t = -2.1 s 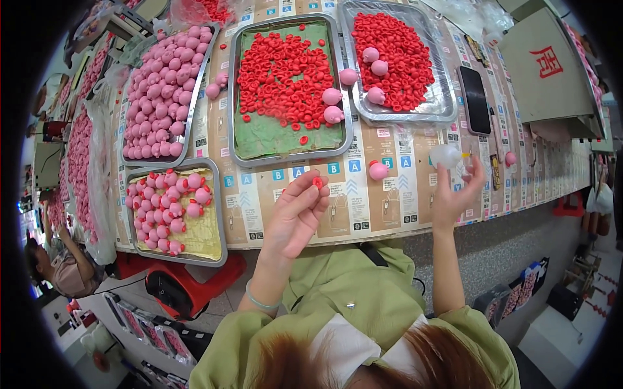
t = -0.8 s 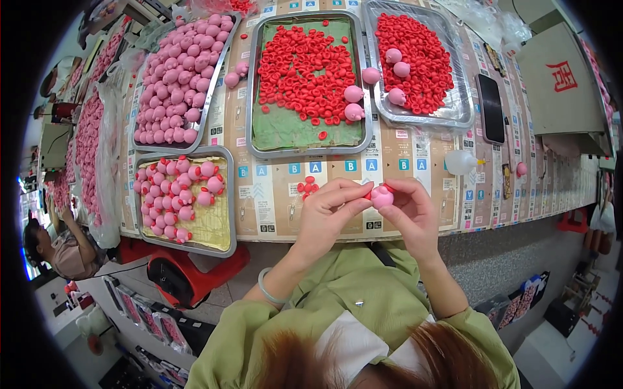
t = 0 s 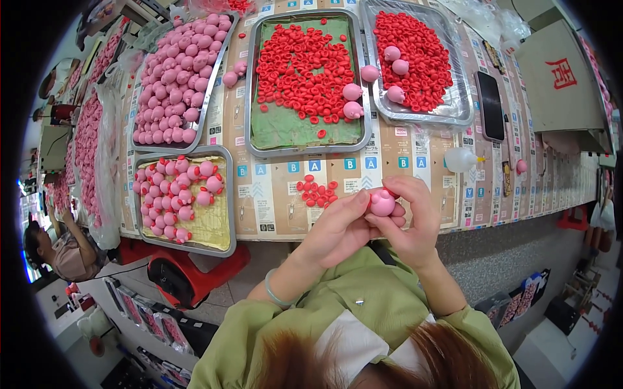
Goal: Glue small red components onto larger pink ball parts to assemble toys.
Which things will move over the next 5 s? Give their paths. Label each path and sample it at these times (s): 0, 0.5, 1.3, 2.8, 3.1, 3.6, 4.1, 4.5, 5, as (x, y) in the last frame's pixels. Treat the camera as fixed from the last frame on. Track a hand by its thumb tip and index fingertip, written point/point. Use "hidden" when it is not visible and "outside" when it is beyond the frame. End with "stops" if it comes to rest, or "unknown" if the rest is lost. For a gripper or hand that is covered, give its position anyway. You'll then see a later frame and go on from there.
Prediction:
white glue bottle with yellow nozzle: (460, 159) (460, 159) (460, 159) (432, 204) (424, 207) (419, 209) (465, 187) (474, 165) (472, 165)
pink toy ball: (382, 202) (383, 201) (231, 163) (216, 168) stops
small red cap: hidden hidden hidden (350, 181) (351, 183) (350, 182) (346, 179) (319, 166) (315, 169)
left hand: (359, 191)/(392, 198) (374, 205)/(389, 188) (240, 167)/(223, 155) (336, 181)/(346, 169) (336, 181)/(348, 172) (337, 181)/(346, 171) (331, 180)/(342, 169) (309, 174)/(314, 156) (308, 178)/(314, 160)
right hand: (373, 213)/(390, 185) (375, 213)/(387, 186) (414, 194)/(424, 167) (420, 218)/(445, 189) (406, 223)/(436, 197) (402, 224)/(432, 198) (451, 198)/(468, 178) (469, 168)/(490, 164) (353, 123)/(356, 103)

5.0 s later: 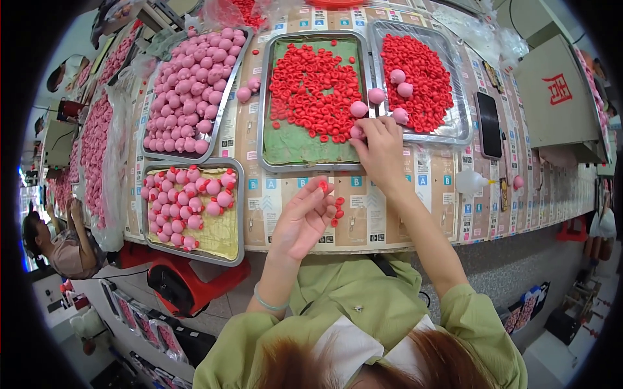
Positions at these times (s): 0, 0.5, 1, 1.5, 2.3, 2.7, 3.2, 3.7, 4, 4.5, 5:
white glue bottle with yellow nozzle: (471, 182) (471, 182) (471, 182) (471, 182) (471, 182) (471, 182) (471, 182) (471, 182) (472, 181) (427, 217) (414, 219)
pink toy ball: (357, 131) (388, 192) (380, 207) (379, 211) (381, 224) (381, 222) (400, 188) (390, 175) stops
small red cap: (323, 185) (359, 193) (368, 200) (367, 209) (379, 235) (380, 232) (393, 186) (382, 175) stops
left hand: (316, 193)/(321, 177) (351, 199)/(356, 185) (365, 210)/(366, 194) (368, 217)/(367, 207) (382, 237)/(381, 207) (384, 237)/(382, 207) (341, 205)/(340, 192) (341, 193)/(343, 187) (350, 196)/(358, 186) (345, 198)/(355, 188) (342, 198)/(354, 189)
right hand: (358, 142)/(361, 123) (403, 192)/(391, 174) (382, 219)/(384, 196) (380, 226)/(383, 208) (378, 229)/(387, 219) (381, 231)/(388, 214) (398, 194)/(405, 179) (467, 189)/(491, 187) (463, 182)/(475, 171) (410, 232)/(434, 208) (399, 232)/(422, 213)

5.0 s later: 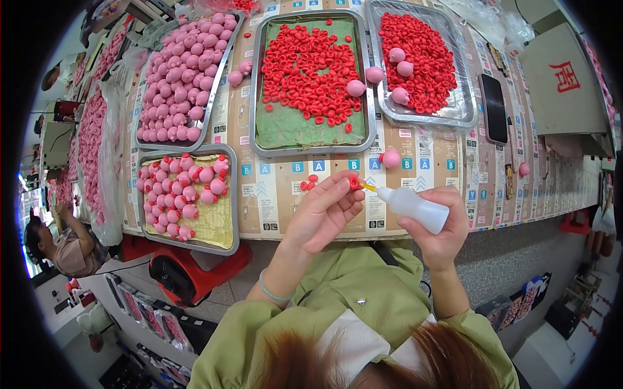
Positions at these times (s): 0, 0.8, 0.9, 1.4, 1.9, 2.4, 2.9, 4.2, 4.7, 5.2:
white glue bottle with yellow nozzle: (416, 207) (413, 211) (417, 207) (476, 163) stops
pink toy ball: (390, 159) (390, 159) (390, 159) (390, 159) (394, 160) (389, 186) (391, 195) (376, 194) (308, 160) (249, 159)
small red cap: (382, 158) (382, 158) (382, 158) (382, 158) (385, 157) (399, 178) hidden hidden hidden hidden
small red cap: (354, 182) (352, 180) (352, 180) (341, 173) (350, 178) (371, 183) (379, 195) (382, 206) hidden hidden
left hand: (340, 183)/(352, 173) (341, 182)/(349, 172) (340, 181)/(348, 170) (332, 179)/(339, 163) (342, 185)/(347, 167) (367, 192)/(370, 176) (373, 204)/(378, 192) (389, 211)/(380, 179) (322, 176)/(297, 150) (233, 141)/(222, 131)
right hand: (400, 220)/(425, 199) (397, 223)/(424, 200) (406, 219)/(431, 198) (473, 166)/(487, 162) (390, 168)/(394, 150) (398, 188)/(389, 168) (387, 210)/(389, 177) (378, 208)/(384, 175) (396, 201)/(404, 171) (484, 188)/(501, 179)

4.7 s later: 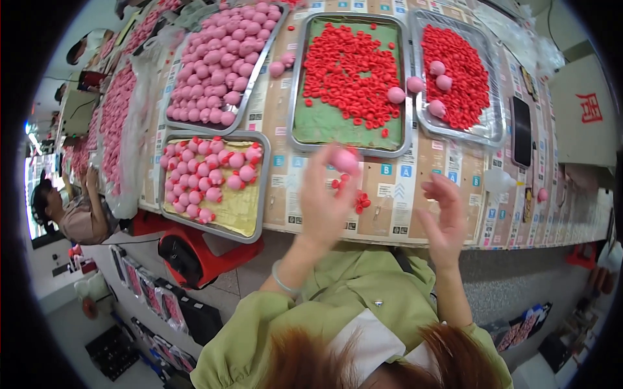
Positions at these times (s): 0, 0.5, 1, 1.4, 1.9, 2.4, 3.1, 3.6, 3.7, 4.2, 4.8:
white glue bottle with yellow nozzle: (498, 181) (498, 181) (500, 181) (463, 203) (455, 217) (449, 214) (496, 189) (503, 178) stops
pink toy ball: (344, 159) (282, 152) (237, 148) stops
pink toy ball: (395, 95) (395, 95) (395, 95) (395, 95) (395, 95) (395, 95) (395, 95) (395, 95) (395, 95) (409, 131) (408, 189)
small red cap: hidden hidden hidden (385, 166) (380, 184) (382, 187) (370, 179) (355, 165) (354, 165) (359, 166) (395, 186)
left hand: (355, 177)/(333, 149) (266, 131)/(256, 121) (381, 134)/(379, 129) (376, 164)/(381, 154) (368, 184)/(377, 174) (370, 185)/(380, 177) (360, 180)/(370, 168) (346, 171)/(353, 157) (346, 171)/(352, 156) (350, 173)/(357, 155) (393, 194)/(397, 178)
right hand: (422, 210)/(434, 182) (504, 206)/(520, 200) (491, 182)/(504, 173) (457, 213)/(467, 186) (436, 229)/(466, 206) (431, 228)/(458, 206) (487, 198)/(499, 187) (492, 179)/(511, 175) (440, 147)/(450, 130) (418, 140)/(413, 117) (408, 205)/(413, 180)

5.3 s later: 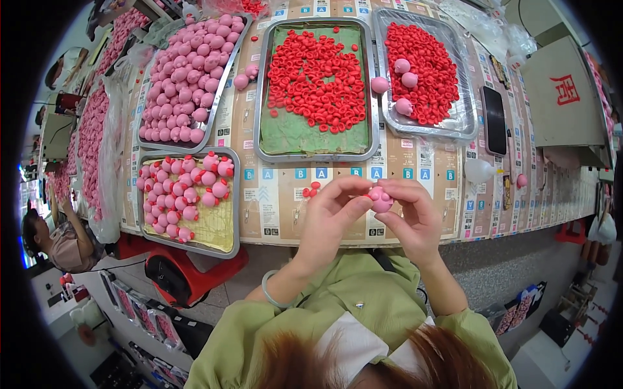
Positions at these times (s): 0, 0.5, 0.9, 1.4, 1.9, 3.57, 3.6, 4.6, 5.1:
white glue bottle with yellow nozzle: (479, 170) (479, 170) (479, 170) (479, 170) (479, 170) (479, 170) (479, 170) (447, 200) (441, 220)
pink toy ball: (381, 199) (375, 203) (385, 205) (391, 181) stops
small red cap: (368, 196) (365, 203) (374, 191) (383, 180) stops
left hand: (367, 200)/(373, 181) (353, 191)/(383, 198) (366, 193)/(389, 199) (343, 188)/(341, 170) (346, 187)/(346, 163) (340, 177)/(341, 169) (341, 176)/(341, 168) (349, 190)/(358, 176) (348, 193)/(359, 184)
right hand: (379, 216)/(385, 192) (373, 215)/(383, 193) (383, 215)/(391, 193) (393, 187)/(397, 175) (395, 182)/(401, 167) (460, 186)/(477, 175) (459, 186)/(477, 175) (443, 207)/(455, 180) (423, 236)/(451, 207)

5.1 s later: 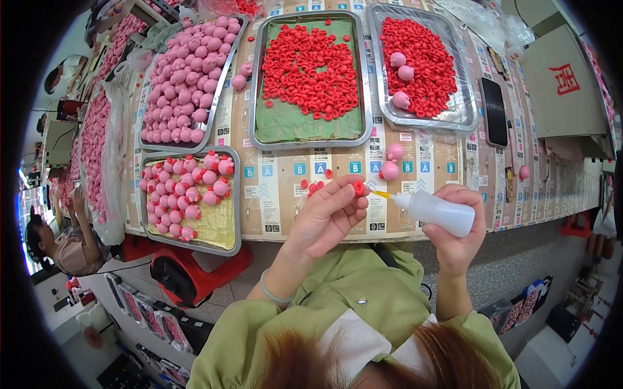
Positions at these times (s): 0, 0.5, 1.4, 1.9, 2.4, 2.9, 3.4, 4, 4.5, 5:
white glue bottle with yellow nozzle: (438, 211) (425, 209) (464, 164) stops
pink toy ball: (389, 170) (389, 170) (389, 170) (387, 172) (389, 190) (386, 197) (395, 210) (391, 219) (381, 209) (374, 205)
small red cap: (382, 175) (382, 175) (382, 175) (380, 174) (399, 182) (391, 185) (399, 199) hidden hidden hidden
small red cap: (358, 188) (359, 191) (337, 180) (349, 182) (367, 189) (373, 196) (382, 211) (380, 224) (390, 221) (383, 218)
left hand: (345, 187)/(356, 178) (346, 188)/(357, 181) (328, 184)/(335, 169) (340, 189)/(346, 172) (362, 196)/(366, 180) (368, 203)/(373, 187) (384, 212)/(399, 187) (384, 230)/(398, 201) (391, 226)/(377, 192) (390, 219)/(377, 186)
right hand: (421, 228)/(449, 198) (407, 226)/(439, 197) (461, 168)/(473, 158) (391, 183)/(394, 167) (394, 198)/(390, 171) (388, 207)/(387, 179) (392, 228)/(398, 189) (387, 225)/(397, 201) (378, 227)/(386, 189) (375, 215)/(385, 192)

